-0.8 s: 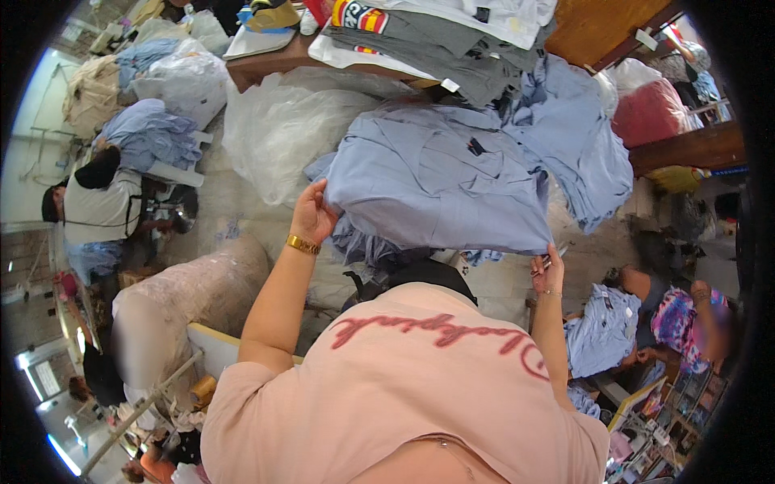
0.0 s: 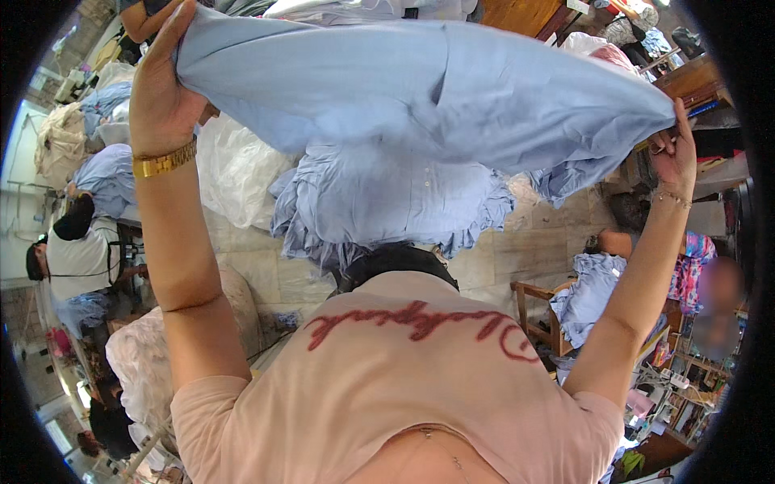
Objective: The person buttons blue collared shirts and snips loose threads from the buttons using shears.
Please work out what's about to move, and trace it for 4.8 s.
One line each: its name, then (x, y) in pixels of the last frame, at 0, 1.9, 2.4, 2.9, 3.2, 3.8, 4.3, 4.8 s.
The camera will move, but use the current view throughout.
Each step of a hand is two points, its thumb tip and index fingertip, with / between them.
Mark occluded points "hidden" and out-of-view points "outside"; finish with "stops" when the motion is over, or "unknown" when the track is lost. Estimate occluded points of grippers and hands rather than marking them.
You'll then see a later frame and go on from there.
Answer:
blue collared shirt: (424, 94) (390, 180) stops
small thread shears: hidden (495, 250) (495, 248) (431, 233) (406, 225) (401, 219) (412, 238) (409, 248)
left hand: (159, 31)/(181, 11) (389, 225)/(393, 220) (372, 214)/(370, 212) (386, 222)/(381, 221) (389, 221)/(385, 219) (389, 221)/(384, 220) (385, 230)/(383, 226) (387, 238)/(387, 232)
right hand: (680, 108)/(673, 108) (486, 249)/(481, 246) (489, 242)/(485, 239) (426, 240)/(433, 228) (407, 234)/(412, 223) (402, 227)/(408, 220) (412, 245)/(414, 234) (407, 251)/(414, 245)

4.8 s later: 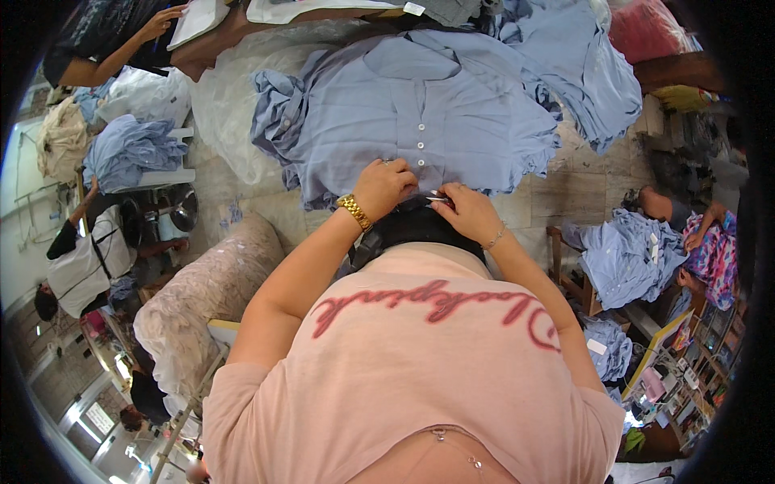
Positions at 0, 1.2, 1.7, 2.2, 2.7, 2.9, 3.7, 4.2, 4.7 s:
blue collared shirt: (418, 121) (418, 119) (418, 119) (418, 119) (421, 116) (422, 118) (415, 112) (427, 108) (423, 103)
small thread shears: (440, 200) (433, 199) (423, 181) (431, 176) (433, 170) (435, 155) (430, 147) (438, 144) (428, 127)
left hand: (413, 189)/(413, 182) (345, 140)/(343, 131) (392, 149)/(386, 150) (332, 143)/(328, 134) (425, 137)/(410, 135) (421, 129)/(413, 135) (416, 117)/(411, 123) (426, 114)/(414, 114) (424, 111)/(418, 113)
right hand: (437, 205)/(445, 195) (431, 203)/(437, 197) (422, 185)/(421, 178) (426, 180)/(430, 177) (433, 179)/(438, 166) (434, 161)/(440, 152) (425, 152)/(435, 147) (435, 152)/(443, 145) (428, 135)/(436, 132)

